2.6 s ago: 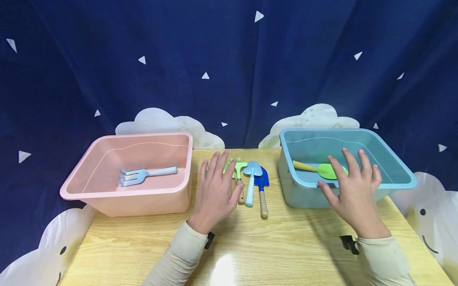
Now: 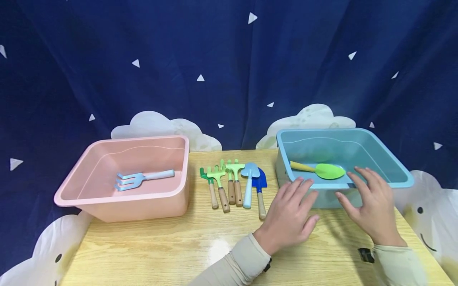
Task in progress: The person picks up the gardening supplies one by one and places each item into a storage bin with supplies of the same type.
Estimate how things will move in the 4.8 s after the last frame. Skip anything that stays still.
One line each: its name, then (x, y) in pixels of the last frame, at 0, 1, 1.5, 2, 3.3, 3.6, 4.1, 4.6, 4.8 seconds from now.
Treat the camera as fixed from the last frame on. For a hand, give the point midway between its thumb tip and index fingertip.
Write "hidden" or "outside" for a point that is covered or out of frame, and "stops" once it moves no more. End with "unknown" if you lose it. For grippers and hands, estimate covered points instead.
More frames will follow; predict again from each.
left hand: (318, 203) (271, 214) (274, 212) (263, 207) (255, 194) (256, 194) (258, 194) stops

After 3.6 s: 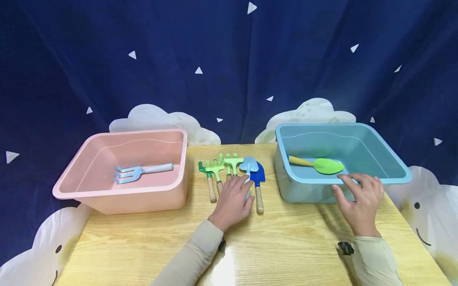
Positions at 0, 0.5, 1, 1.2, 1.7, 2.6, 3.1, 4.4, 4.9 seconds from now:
light blue toy shovel: (248, 172) (248, 172) (248, 172) (248, 172) (248, 172) (248, 172) (248, 173) (252, 181) (258, 183)

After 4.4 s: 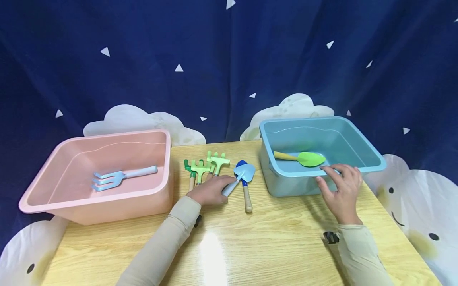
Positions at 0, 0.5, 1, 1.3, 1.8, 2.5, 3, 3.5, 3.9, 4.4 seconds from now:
light blue toy shovel: (240, 178) (246, 180) (247, 180) (246, 180) (246, 180) (245, 176) (242, 167) (242, 162) (244, 156) (238, 155)
left hand: (235, 189) (237, 188) (238, 188) (238, 188) (238, 188) (237, 187) (234, 180) (234, 175) (235, 171) (226, 171)

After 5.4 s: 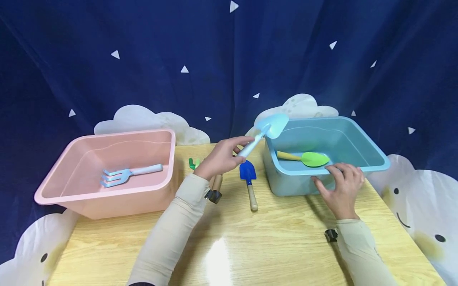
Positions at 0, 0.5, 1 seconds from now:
light blue toy shovel: (264, 132) (275, 125) (289, 109)
left hand: (251, 149) (260, 138) (272, 121)

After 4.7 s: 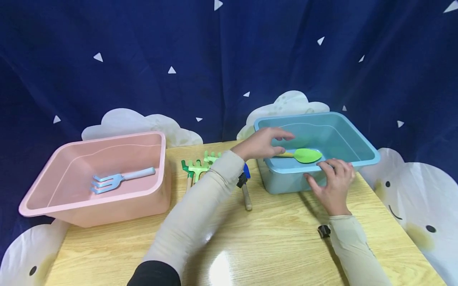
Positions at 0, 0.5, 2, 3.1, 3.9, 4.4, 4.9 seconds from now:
dark blue shovel with wooden handle: (245, 188) (245, 188) (245, 188) (242, 182) (240, 181) stops
left hand: (292, 144) (275, 151) (248, 175) (250, 190) (244, 191) (236, 187) (235, 189)

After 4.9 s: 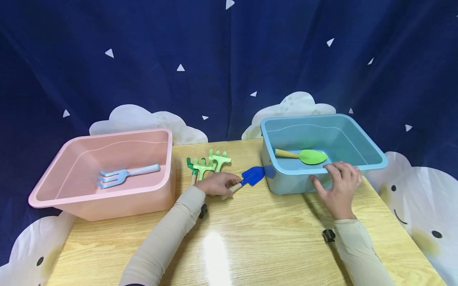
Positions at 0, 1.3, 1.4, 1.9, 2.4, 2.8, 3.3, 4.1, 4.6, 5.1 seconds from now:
left hand: (239, 188) (235, 193) (235, 193) (231, 193) (231, 194) (232, 195) (232, 194) (233, 193) (232, 192) (230, 190)

